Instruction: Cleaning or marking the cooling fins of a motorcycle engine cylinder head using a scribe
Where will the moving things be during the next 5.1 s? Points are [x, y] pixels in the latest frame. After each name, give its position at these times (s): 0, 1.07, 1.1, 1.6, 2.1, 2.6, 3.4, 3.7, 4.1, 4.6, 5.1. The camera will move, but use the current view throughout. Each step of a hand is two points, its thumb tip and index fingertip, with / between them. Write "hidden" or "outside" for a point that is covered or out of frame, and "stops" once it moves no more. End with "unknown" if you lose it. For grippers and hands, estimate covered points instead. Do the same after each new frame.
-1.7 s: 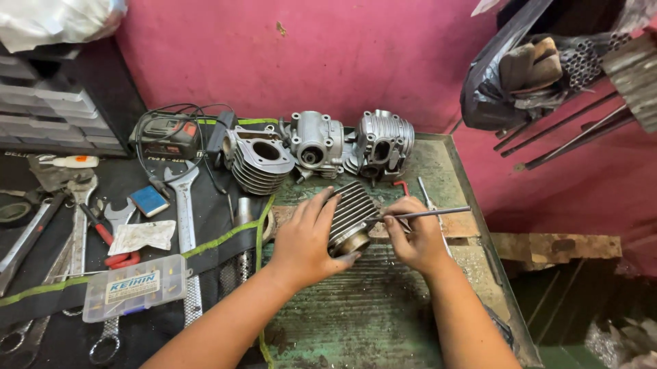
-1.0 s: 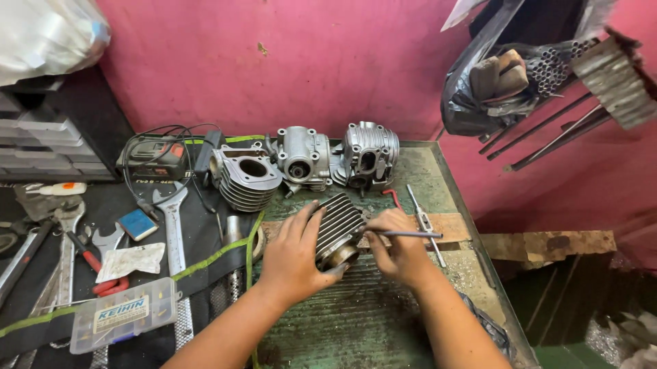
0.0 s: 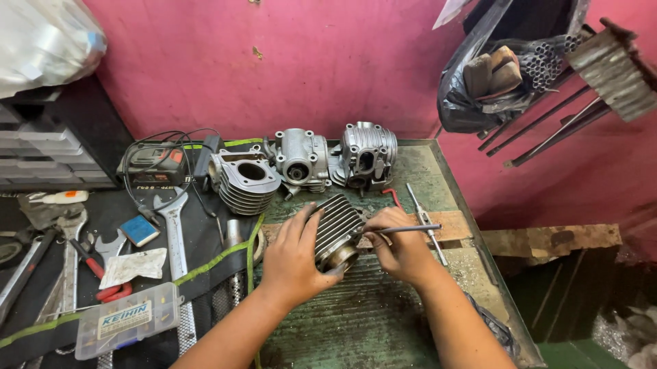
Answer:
thin metal scribe: [400, 229] [393, 236] [394, 237] [400, 229] [393, 241] [393, 230] [389, 245] [378, 262] [384, 249] [383, 248] [390, 240]
right hand: [365, 232]/[365, 233] [364, 236]/[362, 238] [363, 237]/[361, 239] [367, 230]/[363, 231] [362, 233]/[361, 233] [371, 227]/[368, 227] [372, 231]/[361, 235] [357, 247]/[349, 246] [365, 237]/[355, 239] [359, 239]/[354, 241] [364, 233]/[359, 235]

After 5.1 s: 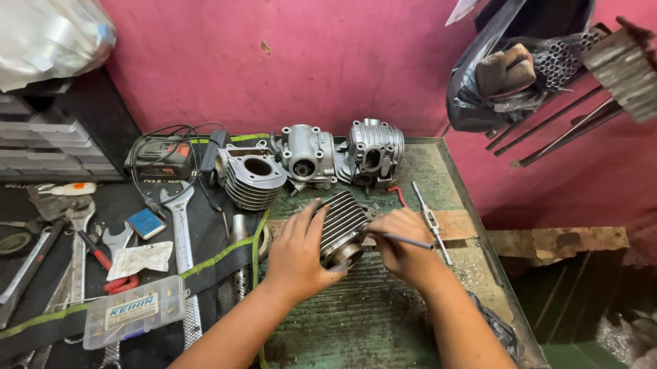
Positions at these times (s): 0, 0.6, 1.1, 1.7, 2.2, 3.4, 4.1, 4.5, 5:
finned metal engine cylinder block: [339, 228] [338, 229] [338, 229] [334, 228] [338, 228] [332, 232] [335, 255] [336, 253] [336, 248]
thin metal scribe: [396, 238] [390, 243] [398, 231] [397, 242] [401, 225] [408, 232] [405, 243] [387, 249] [381, 245]
left hand: [341, 266]/[327, 206] [343, 265]/[327, 206] [343, 267]/[327, 207] [350, 268]/[319, 208] [348, 269]/[324, 209] [332, 261]/[314, 218] [328, 241]/[307, 214] [330, 234]/[309, 215] [331, 236]/[311, 211]
right hand: [370, 230]/[365, 232] [363, 237]/[358, 239] [371, 227]/[369, 229] [361, 243]/[359, 243] [367, 229]/[368, 227] [383, 213]/[377, 208] [378, 223]/[372, 218] [360, 233]/[351, 221] [358, 231]/[349, 221]

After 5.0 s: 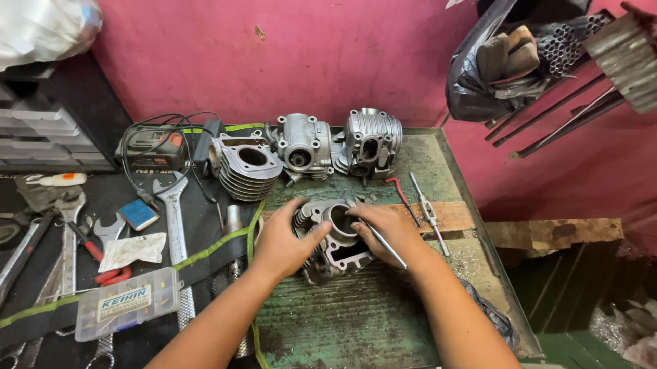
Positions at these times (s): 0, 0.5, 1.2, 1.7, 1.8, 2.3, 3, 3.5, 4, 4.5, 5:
thin metal scribe: [378, 236] [377, 237] [391, 223] [384, 228] [387, 231] [389, 239] [412, 239] [404, 234] [399, 224] stops
left hand: [327, 227]/[306, 202] [344, 297]/[329, 202] [350, 269]/[322, 204] [340, 239]/[304, 202] [343, 237]/[313, 207] [346, 241]/[320, 211] [326, 231]/[312, 201] [322, 236]/[317, 205] stops
right hand: [354, 221]/[346, 212] [352, 226]/[346, 213] [368, 208]/[361, 202] [358, 221]/[358, 203] [361, 223]/[360, 207] [362, 219]/[360, 217] [394, 211]/[372, 195] [369, 230]/[363, 227] [365, 232]/[363, 235] [362, 231]/[357, 232] [362, 232]/[357, 232]

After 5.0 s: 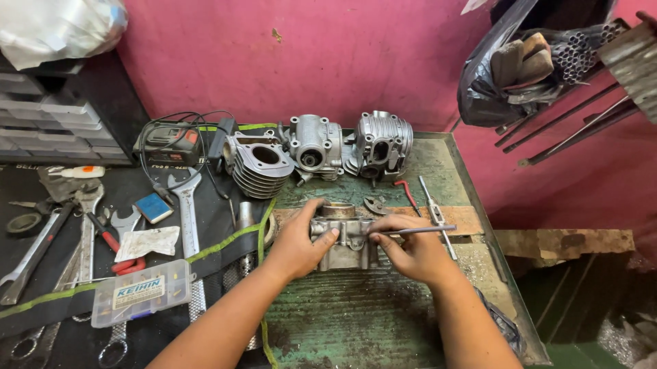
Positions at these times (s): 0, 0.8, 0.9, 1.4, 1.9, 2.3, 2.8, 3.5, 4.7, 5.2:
thin metal scribe: [411, 231] [410, 230] [411, 227] [409, 230] [405, 231] [403, 232] [400, 230] [394, 247] [388, 242] [398, 241]
right hand: [373, 232]/[368, 232] [375, 236]/[369, 236] [376, 235]/[370, 234] [370, 230]/[367, 230] [370, 236]/[366, 238] [369, 237]/[368, 239] [375, 238]/[372, 239] [364, 247]/[364, 248] [365, 236]/[363, 235] [361, 237]/[357, 237]

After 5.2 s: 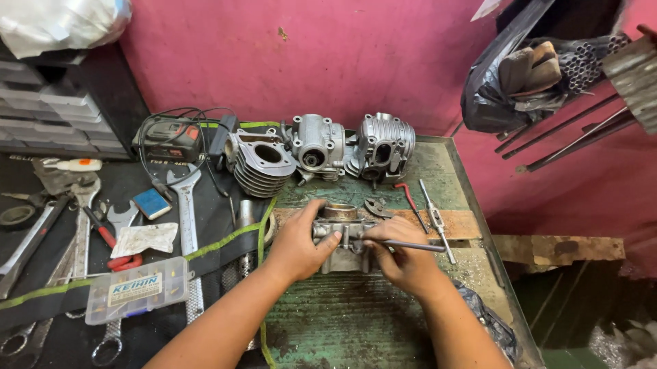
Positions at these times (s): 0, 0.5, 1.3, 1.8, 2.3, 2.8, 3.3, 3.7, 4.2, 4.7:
thin metal scribe: [401, 244] [401, 239] [404, 241] [408, 241] [405, 244] [402, 240] [410, 237] [420, 257] [413, 262] [415, 261]
right hand: [364, 239]/[360, 239] [368, 237]/[366, 238] [367, 236]/[364, 236] [367, 234]/[363, 231] [367, 235]/[365, 234] [364, 239]/[366, 235] [375, 236]/[367, 237] [377, 243]/[369, 242] [369, 251]/[372, 249] [369, 250]/[372, 251]

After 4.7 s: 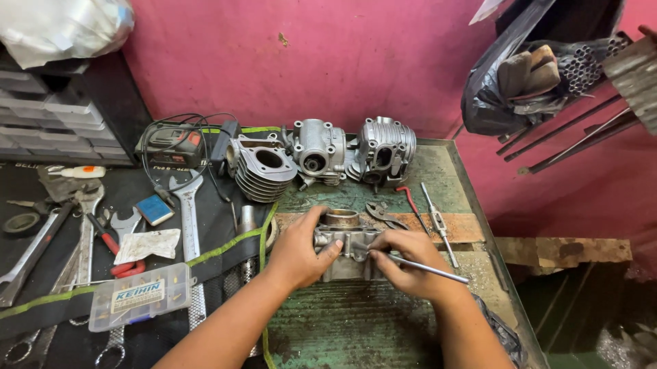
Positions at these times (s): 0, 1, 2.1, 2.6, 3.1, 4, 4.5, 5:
right hand: [370, 255]/[373, 255] [375, 260]/[379, 263] [376, 244]/[377, 248] [375, 251]/[377, 257] [368, 247]/[370, 248] [379, 236]/[377, 242] [378, 248]/[378, 248] [381, 252]/[380, 252]

